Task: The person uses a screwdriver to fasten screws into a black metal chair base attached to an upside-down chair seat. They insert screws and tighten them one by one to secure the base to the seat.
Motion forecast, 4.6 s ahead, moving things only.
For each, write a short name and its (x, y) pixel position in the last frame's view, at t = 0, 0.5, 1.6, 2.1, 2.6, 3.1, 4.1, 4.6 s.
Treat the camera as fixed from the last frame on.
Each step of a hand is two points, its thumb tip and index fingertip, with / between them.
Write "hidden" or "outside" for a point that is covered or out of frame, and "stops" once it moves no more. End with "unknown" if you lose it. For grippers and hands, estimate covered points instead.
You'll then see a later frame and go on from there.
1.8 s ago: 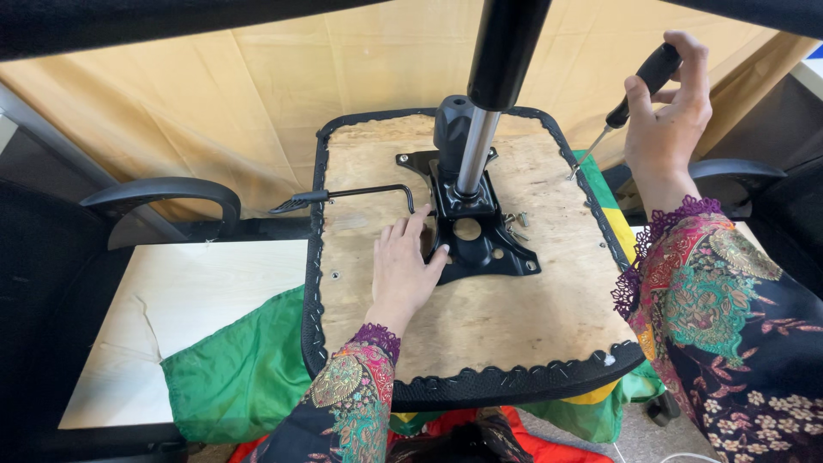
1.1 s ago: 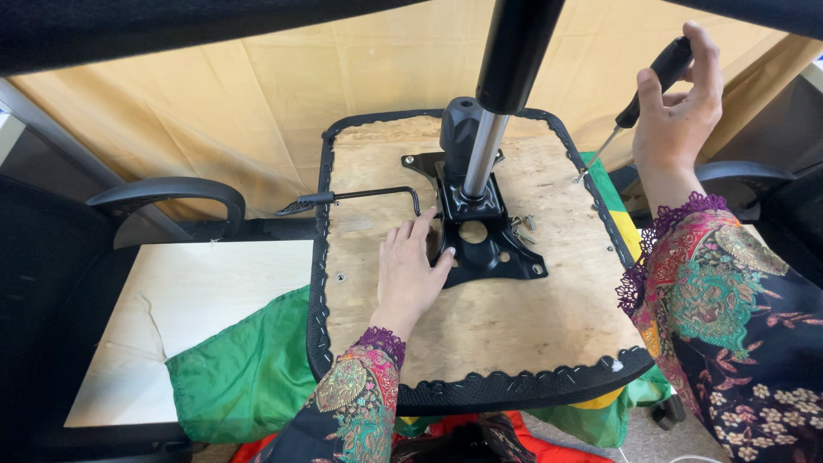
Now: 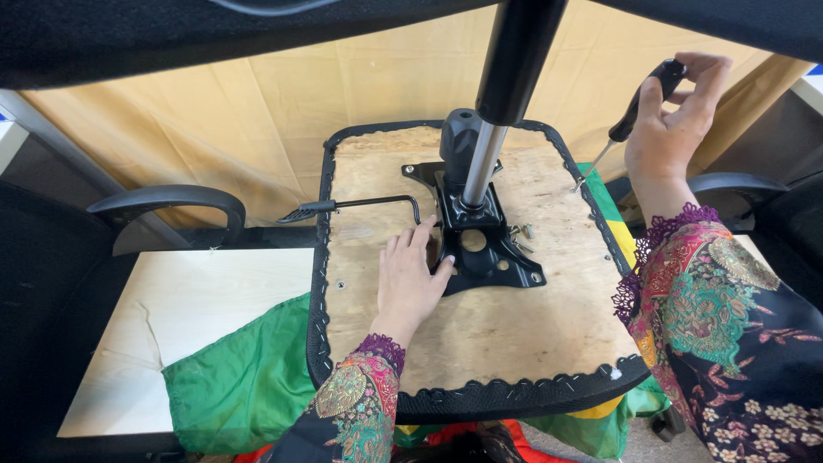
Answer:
right hand: (653, 91)/(681, 67) (667, 82)/(675, 64) (657, 92)/(682, 76) (661, 89)/(687, 81) (658, 88)/(674, 76) (662, 90)/(670, 72) (645, 88)/(673, 75) (657, 98)/(677, 74)

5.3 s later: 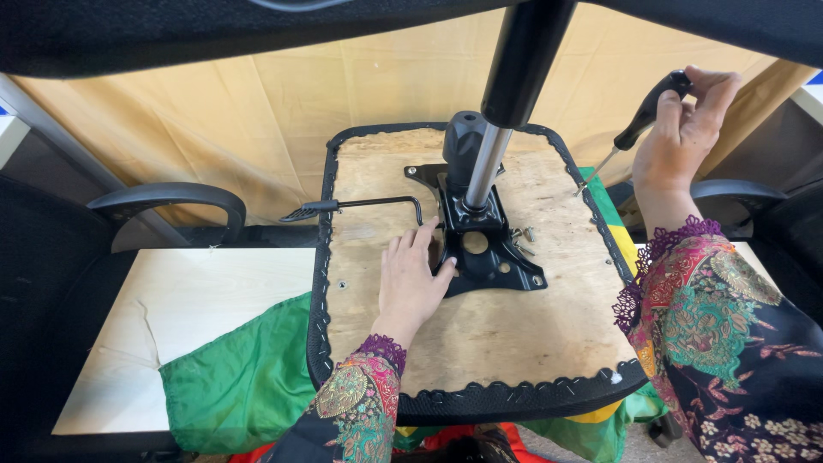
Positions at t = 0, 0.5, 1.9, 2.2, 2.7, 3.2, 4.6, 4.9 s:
right hand: (672, 104)/(690, 81) (670, 105)/(699, 92) (657, 103)/(677, 85) (656, 102)/(679, 84) (664, 105)/(683, 83) (656, 102)/(672, 86) (676, 98)/(682, 94) (671, 95)/(675, 92)

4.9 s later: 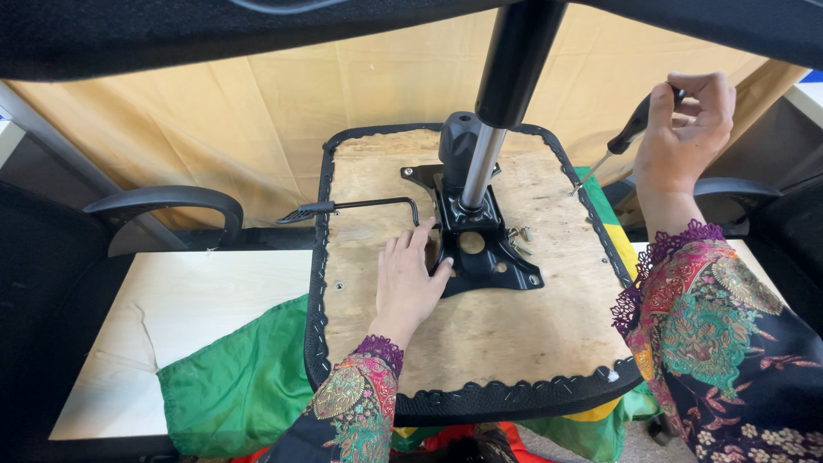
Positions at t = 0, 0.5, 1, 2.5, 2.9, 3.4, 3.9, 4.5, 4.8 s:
right hand: (663, 94)/(668, 90) (669, 84)/(663, 83) (670, 93)/(672, 85) (665, 99)/(670, 93) (657, 102)/(668, 97) (665, 96)/(662, 92) (662, 105)/(673, 102) (659, 108)/(678, 105) (668, 101)/(676, 99)

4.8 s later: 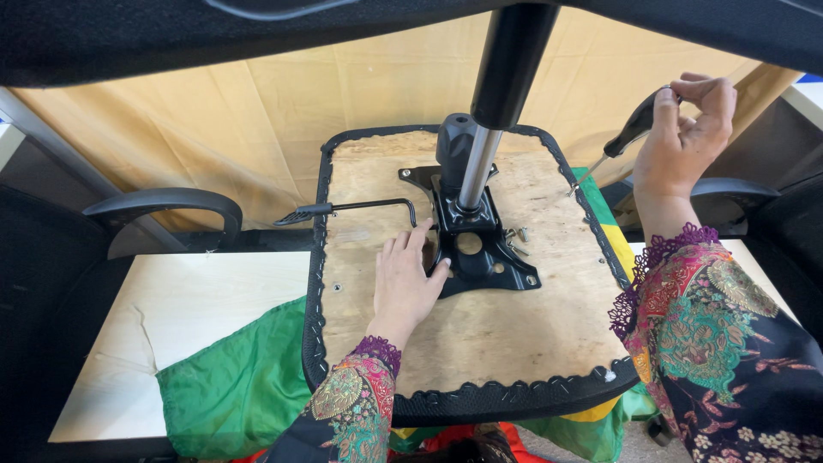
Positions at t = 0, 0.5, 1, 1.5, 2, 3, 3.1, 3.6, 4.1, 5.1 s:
right hand: (664, 101)/(672, 99) (651, 105)/(673, 100) (657, 99)/(672, 96) (662, 97)/(675, 95) (658, 101)/(668, 99) (653, 98)/(664, 94) (651, 103)/(666, 97) (664, 93)/(665, 91) (646, 106)/(660, 102) (658, 100)/(655, 98)

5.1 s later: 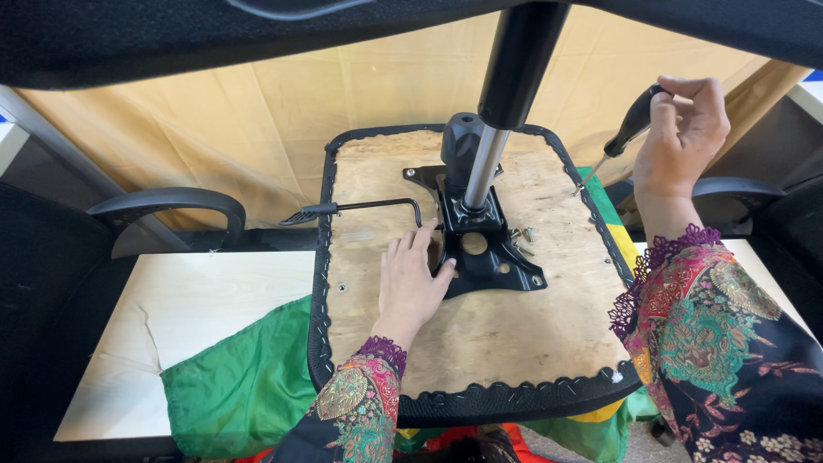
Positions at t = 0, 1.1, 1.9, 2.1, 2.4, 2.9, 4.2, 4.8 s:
right hand: (665, 99)/(663, 97) (655, 106)/(666, 102) (647, 108)/(660, 104) (647, 101)/(668, 100) (664, 95)/(666, 96) (639, 103)/(663, 102) (660, 104)/(661, 102) (653, 104)/(660, 108)

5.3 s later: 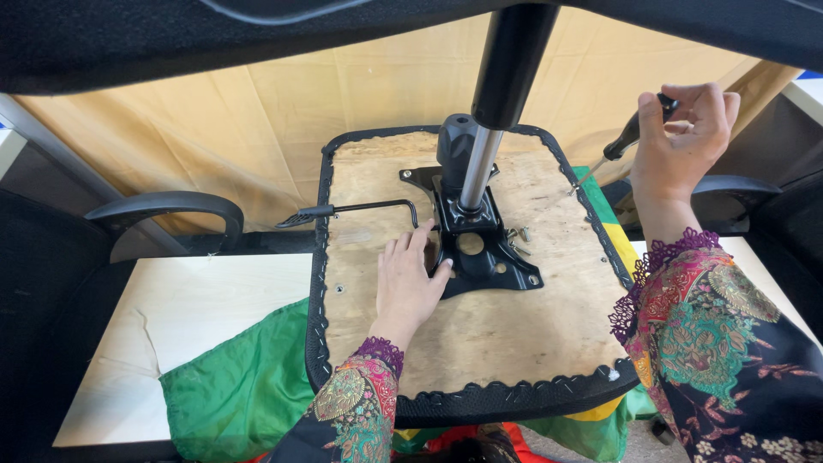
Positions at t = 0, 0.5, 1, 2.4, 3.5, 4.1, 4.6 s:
right hand: (650, 103)/(663, 102) (652, 95)/(654, 98) (650, 101)/(648, 94) (620, 102)/(638, 103) (649, 107)/(654, 105) (632, 110)/(650, 106) (644, 100)/(643, 97)

